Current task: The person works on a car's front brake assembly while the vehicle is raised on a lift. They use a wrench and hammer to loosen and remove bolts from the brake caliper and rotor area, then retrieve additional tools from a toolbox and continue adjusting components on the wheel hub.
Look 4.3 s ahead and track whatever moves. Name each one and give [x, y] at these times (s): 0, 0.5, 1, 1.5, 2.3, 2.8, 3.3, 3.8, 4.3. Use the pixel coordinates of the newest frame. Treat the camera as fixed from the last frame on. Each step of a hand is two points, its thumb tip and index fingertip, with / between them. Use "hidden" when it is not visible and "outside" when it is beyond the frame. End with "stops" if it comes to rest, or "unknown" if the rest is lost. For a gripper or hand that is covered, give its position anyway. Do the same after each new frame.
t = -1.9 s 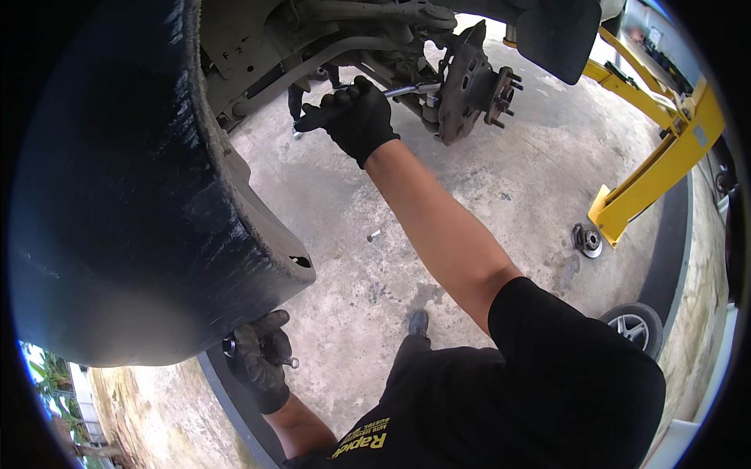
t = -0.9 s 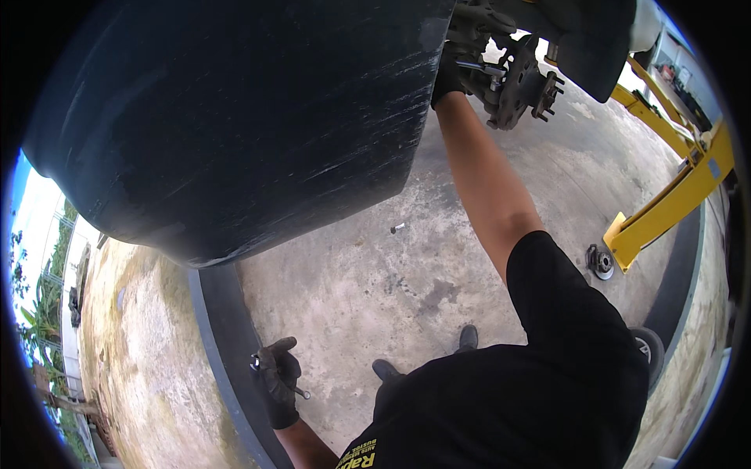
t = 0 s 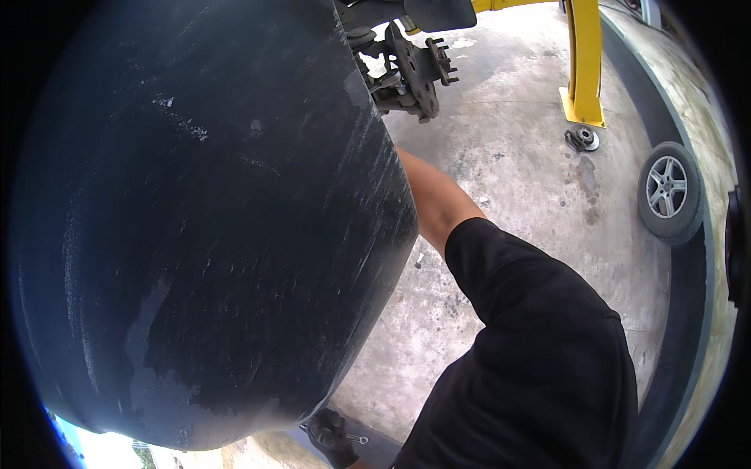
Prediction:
ratchet with black grip and socket: hidden hidden hidden hidden [392, 370] [389, 347] [272, 327] [242, 300] [223, 279]
small silver combination wrench: [351, 437] [336, 438] [358, 431] [369, 435] outside [294, 444] [255, 405] [211, 367] [196, 331]
left hand: [302, 416]/[322, 403] [293, 407]/[314, 400] [313, 399]/[336, 392] [331, 403]/[353, 396] [306, 451]/[320, 448] [278, 441]/[284, 434] [245, 403]/[248, 397] [206, 358]/[210, 357] [194, 323]/[196, 321]
right hand: [318, 103]/[325, 99] [320, 99]/[329, 98] [323, 91]/[316, 95] [364, 198]/[360, 201] [390, 369]/[395, 372] [390, 355]/[395, 358] [276, 330]/[279, 331] [317, 331]/[323, 329] [225, 283]/[227, 283]

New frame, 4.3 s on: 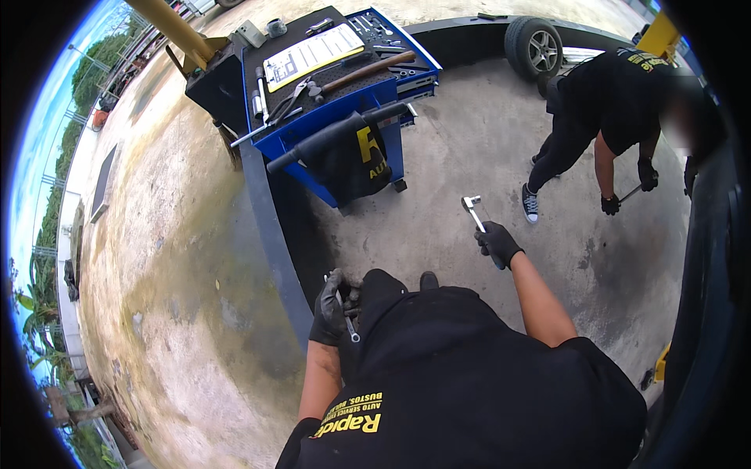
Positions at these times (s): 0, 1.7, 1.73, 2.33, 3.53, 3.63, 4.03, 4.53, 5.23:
ratchet with black grip and socket: [481, 227] [357, 66] stops
small silver combination wrench: [347, 319] [329, 79] [329, 79] [328, 86] [315, 110] stops
blue drawer of wrenches: hidden [397, 50] [397, 50] [392, 62] stops
left hand: [336, 273]/[356, 285] [344, 77]/[349, 86] [343, 77]/[349, 87] [342, 83]/[350, 91] [329, 102]/[338, 112] stops
right hand: [478, 237]/[478, 238] [404, 66]/[405, 64] [403, 67]/[404, 66] [411, 62]/[409, 62] [399, 53]/[397, 53] [398, 53]/[396, 53] [399, 54]/[398, 55] [396, 58]/[391, 57] [396, 60]/[392, 61]

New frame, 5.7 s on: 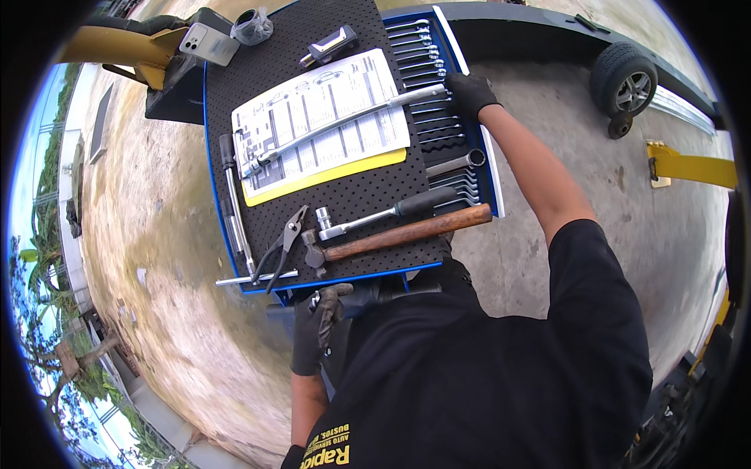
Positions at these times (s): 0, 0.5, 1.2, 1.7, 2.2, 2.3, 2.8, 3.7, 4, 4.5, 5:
small silver combination wrench: [319, 321] [329, 331] [343, 334] [330, 338] [367, 368] [380, 394] outside outside [382, 433] [293, 212] hidden
large silver combination wrench: hidden hidden [432, 91] [561, 140] [440, 420] [427, 434] outside [397, 461] [418, 458] [401, 437] [391, 440]
left hand: [331, 288]/[346, 289] [340, 301]/[356, 301] [354, 305]/[368, 304] [318, 284]/[356, 306] [400, 332]/[404, 373] [424, 372]/[418, 407] outside outside [381, 436]/[384, 432] [275, 209]/[292, 198] [311, 236]/[310, 217]
right hand: [455, 103]/[451, 89] [458, 95]/[451, 90] [450, 90]/[451, 81] [609, 138]/[607, 131] [474, 398]/[472, 389] [453, 419]/[453, 411] outside [398, 457]/[397, 455] [412, 456]/[412, 452] [395, 435]/[393, 433] [385, 437]/[383, 435]

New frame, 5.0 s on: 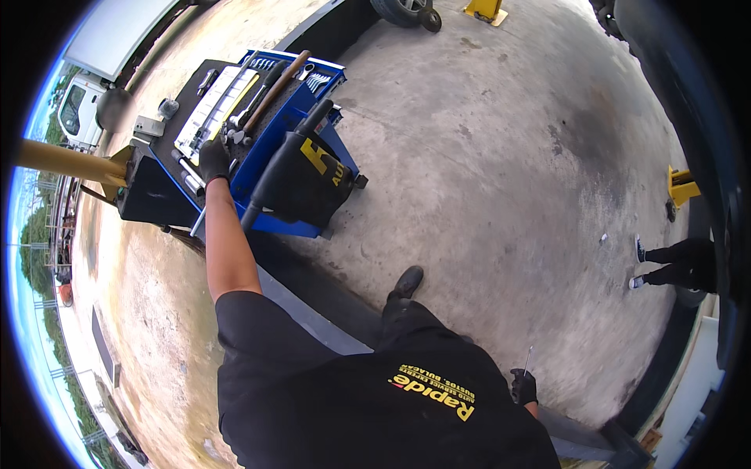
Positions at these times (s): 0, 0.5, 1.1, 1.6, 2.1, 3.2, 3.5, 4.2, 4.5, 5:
large silver combination wrench: [526, 368] hidden hidden [543, 447] [634, 427] [693, 340] [705, 302] [702, 269] [705, 248] [701, 248]
left hand: [233, 135]/[230, 132] outside outside [643, 375]/[641, 376] [664, 379]/[662, 378] [700, 327]/[699, 327] [704, 308]/[703, 308] [709, 250]/[707, 250] [719, 219]/[717, 216] unknown
right hand: [516, 372]/[512, 373] [530, 398]/[524, 398] [547, 439]/[543, 433] [546, 446]/[544, 443] [634, 426]/[633, 425] [692, 341]/[691, 341] [705, 300]/[704, 300] [702, 267]/[701, 269] [705, 248]/[705, 249] [700, 246]/[699, 247]

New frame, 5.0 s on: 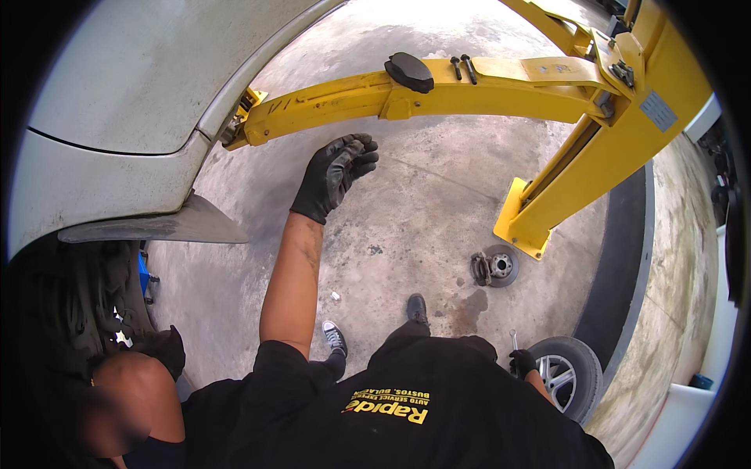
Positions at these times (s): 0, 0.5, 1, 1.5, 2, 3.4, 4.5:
large silver combination wrench: [516, 354] [516, 287] [518, 305] [523, 320] [522, 310] [517, 319] [521, 319]
left hand: [357, 145]/[367, 141] [322, 163]/[327, 157] [490, 63]/[488, 60] [495, 71]/[493, 64] [485, 69]/[490, 55] [499, 73]/[491, 58] [490, 48]/[487, 34]
right hand: [514, 351]/[511, 353] [511, 287]/[508, 289] [515, 305]/[512, 308] [520, 319]/[517, 322] [519, 308]/[516, 312] [514, 317]/[512, 320] [517, 316]/[515, 317]

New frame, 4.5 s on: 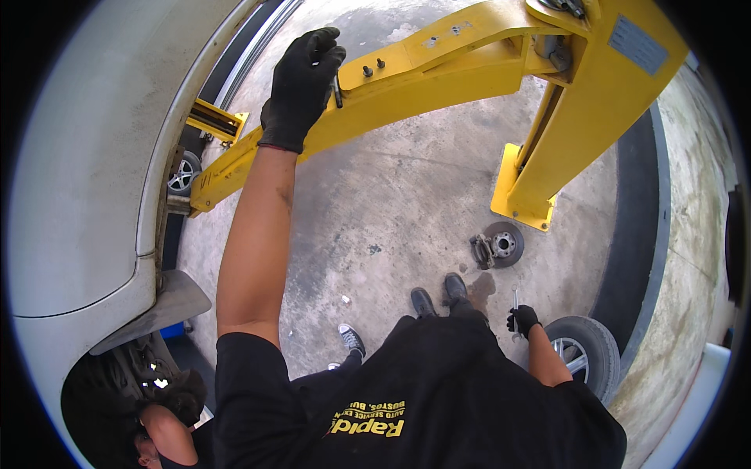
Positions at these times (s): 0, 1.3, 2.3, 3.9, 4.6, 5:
large silver combination wrench: [516, 312] [353, 386] outside outside outside outside
left hand: [341, 54]/[337, 35] [344, 385]/[355, 376] outside outside outside outside
right hand: [512, 309]/[510, 309] [360, 393]/[355, 393] outside outside outside outside

